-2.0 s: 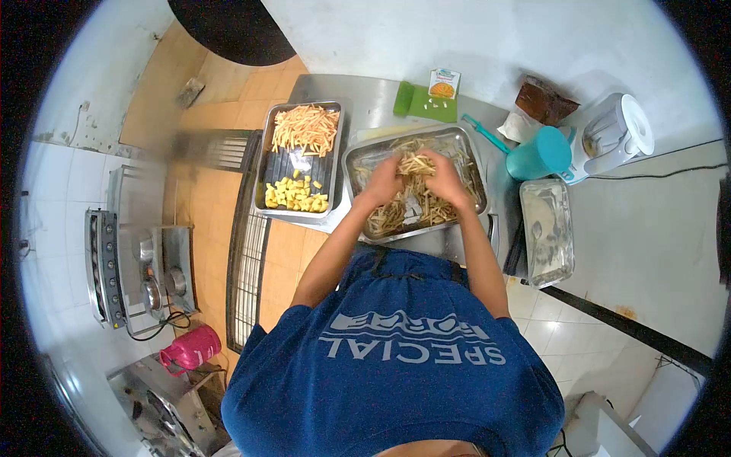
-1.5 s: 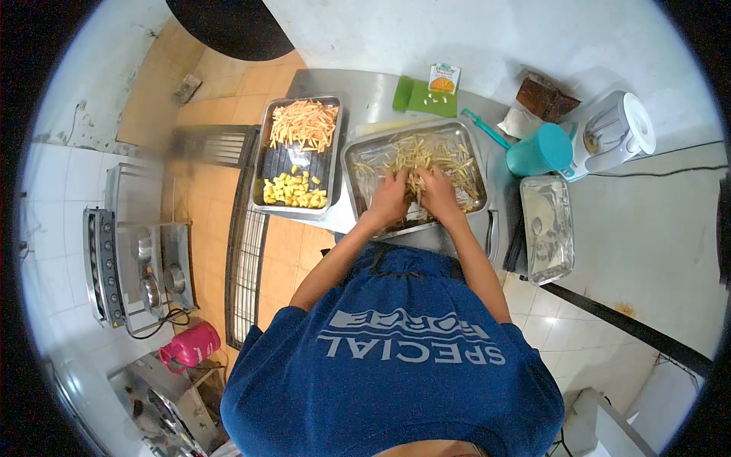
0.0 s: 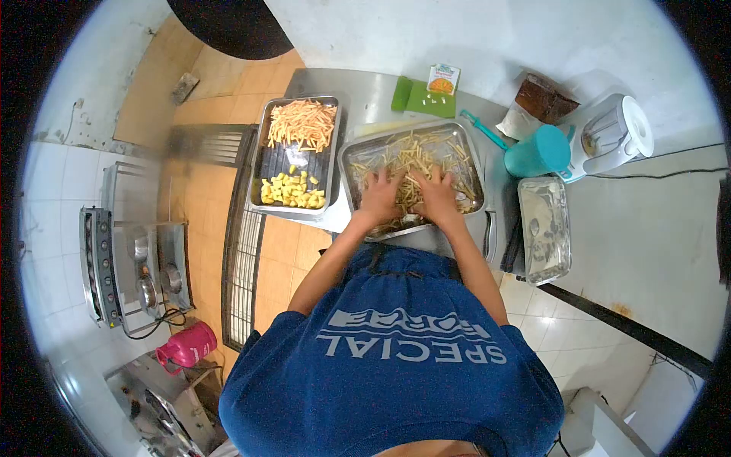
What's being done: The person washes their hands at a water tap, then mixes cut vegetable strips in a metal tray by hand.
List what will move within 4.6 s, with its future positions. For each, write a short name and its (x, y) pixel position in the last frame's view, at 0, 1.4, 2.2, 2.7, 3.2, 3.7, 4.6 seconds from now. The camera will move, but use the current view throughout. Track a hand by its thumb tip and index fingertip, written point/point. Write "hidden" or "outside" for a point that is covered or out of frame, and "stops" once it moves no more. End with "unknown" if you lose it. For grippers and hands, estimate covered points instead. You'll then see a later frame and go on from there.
pale seasoned vegetable strips: (411, 177) (412, 183) (405, 191) stops
left hand: (396, 211)/(402, 170) (398, 201)/(404, 164) (401, 170)/(402, 151) (389, 166)/(393, 144) (387, 169)/(393, 152) (386, 173)/(388, 162) (406, 162)/(404, 150)
right hand: (422, 205)/(415, 171) (429, 196)/(423, 163) (404, 173)/(404, 157) (412, 157)/(408, 151) (417, 167)/(422, 151) (417, 171)/(423, 157) (421, 164)/(418, 153)

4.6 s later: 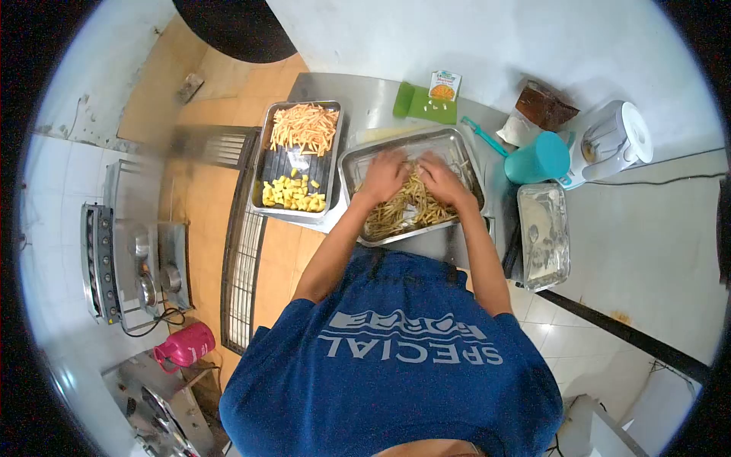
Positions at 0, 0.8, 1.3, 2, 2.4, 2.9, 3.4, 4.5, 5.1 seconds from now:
pale seasoned vegetable strips: (410, 197) (416, 193) (417, 194) (406, 193) (406, 193) (406, 175) stops
large steel mixing tray: (411, 185) (411, 185) (412, 183) (410, 184) (409, 182) (409, 170) stops
left hand: (406, 167)/(404, 155) (402, 175)/(388, 150) (404, 166)/(401, 145) (376, 217)/(373, 207) (377, 210)/(377, 197) (383, 203)/(383, 181) (397, 201)/(399, 169) (392, 198)/(400, 168) (397, 181)/(400, 156)
right hand: (421, 169)/(418, 159) (435, 164)/(434, 152) (436, 172)/(431, 158) (447, 209)/(447, 197) (444, 196)/(445, 186) (437, 199)/(438, 180) (429, 193)/(431, 183) (423, 200)/(425, 200) (416, 188)/(404, 149)

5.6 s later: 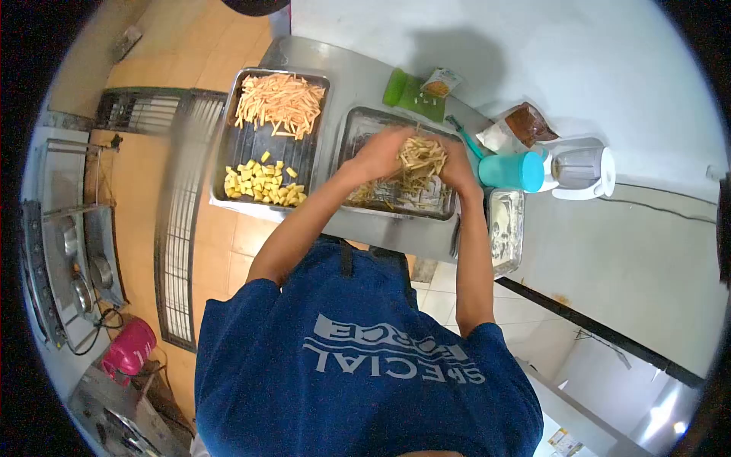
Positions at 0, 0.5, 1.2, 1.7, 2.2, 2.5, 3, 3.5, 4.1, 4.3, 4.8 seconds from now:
pale seasoned vegetable strips: (418, 160) (414, 165) (400, 166) (403, 170) (410, 167) (403, 164) (405, 160) (404, 161) (405, 165) (408, 158) (407, 164)
left hand: (407, 156)/(415, 137) (412, 158)/(414, 140) (388, 177)/(404, 148) (390, 186)/(397, 150) (396, 177)/(406, 147) (392, 173)/(403, 143) (384, 183)/(396, 150) (384, 181)/(395, 148) (380, 176)/(394, 154) (390, 175)/(402, 153) (392, 176)/(402, 148)
right hand: (422, 160)/(423, 142) (417, 163)/(427, 140) (398, 178)/(408, 146) (408, 189)/(414, 156) (412, 176)/(422, 147) (406, 172)/(409, 146) (408, 188)/(416, 155) (409, 183)/(416, 146) (416, 184)/(423, 152) (403, 177)/(414, 149) (411, 174)/(421, 151)

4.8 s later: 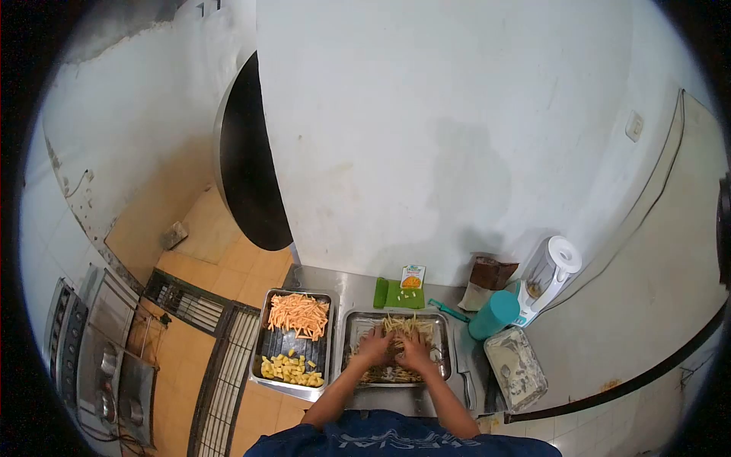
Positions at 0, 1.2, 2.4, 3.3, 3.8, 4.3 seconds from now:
right hand: (402, 351)/(405, 332) (408, 352)/(402, 335) (398, 336)/(400, 324) (409, 353)/(409, 343) (423, 340)/(417, 325) (417, 346)/(411, 328)

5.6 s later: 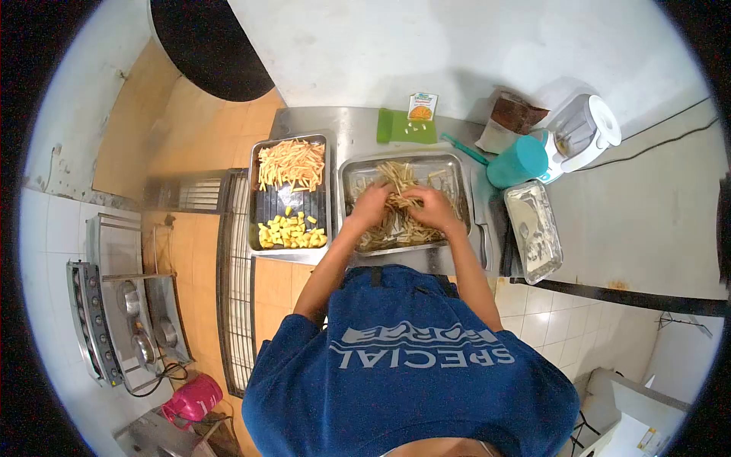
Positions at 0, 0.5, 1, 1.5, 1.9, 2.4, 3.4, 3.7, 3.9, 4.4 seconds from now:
left hand: (383, 209)/(392, 187) (385, 224)/(392, 192) (395, 217)/(397, 186) (393, 212)/(404, 186) (391, 225)/(393, 195) (380, 205)/(386, 186) (400, 210)/(410, 183) (390, 227)/(394, 197) (391, 225)/(393, 196) (388, 214)/(388, 180)
right hand: (410, 207)/(405, 190) (412, 225)/(411, 194) (424, 205)/(421, 167) (425, 208)/(422, 186) (417, 222)/(413, 193) (397, 198)/(396, 177) (420, 210)/(418, 182) (424, 219)/(427, 187) (406, 225)/(405, 195) (409, 214)/(409, 177)

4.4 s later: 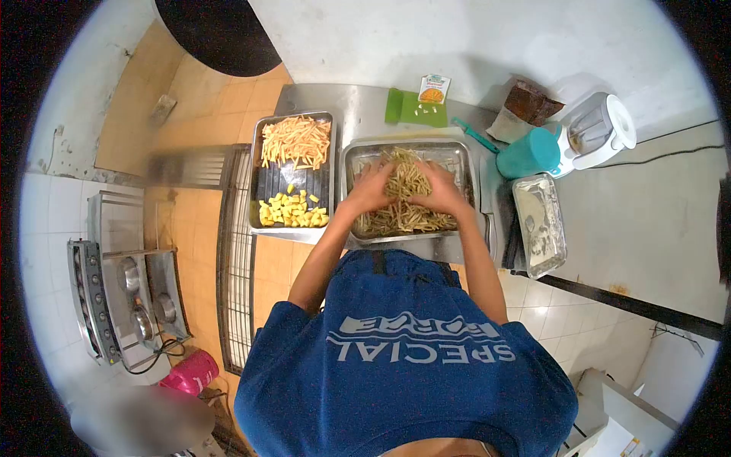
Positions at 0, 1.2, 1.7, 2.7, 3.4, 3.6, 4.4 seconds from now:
left hand: (393, 197)/(395, 162) (388, 200)/(397, 174) (389, 203)/(392, 180) (396, 202)/(400, 171) (392, 203)/(399, 170) (400, 206)/(406, 176) (385, 206)/(391, 180)
right hand: (414, 198)/(416, 160) (434, 183)/(427, 166) (419, 168)/(433, 166) (413, 198)/(407, 174) (427, 221)/(422, 181) (422, 204)/(413, 177) (412, 203)/(402, 177)

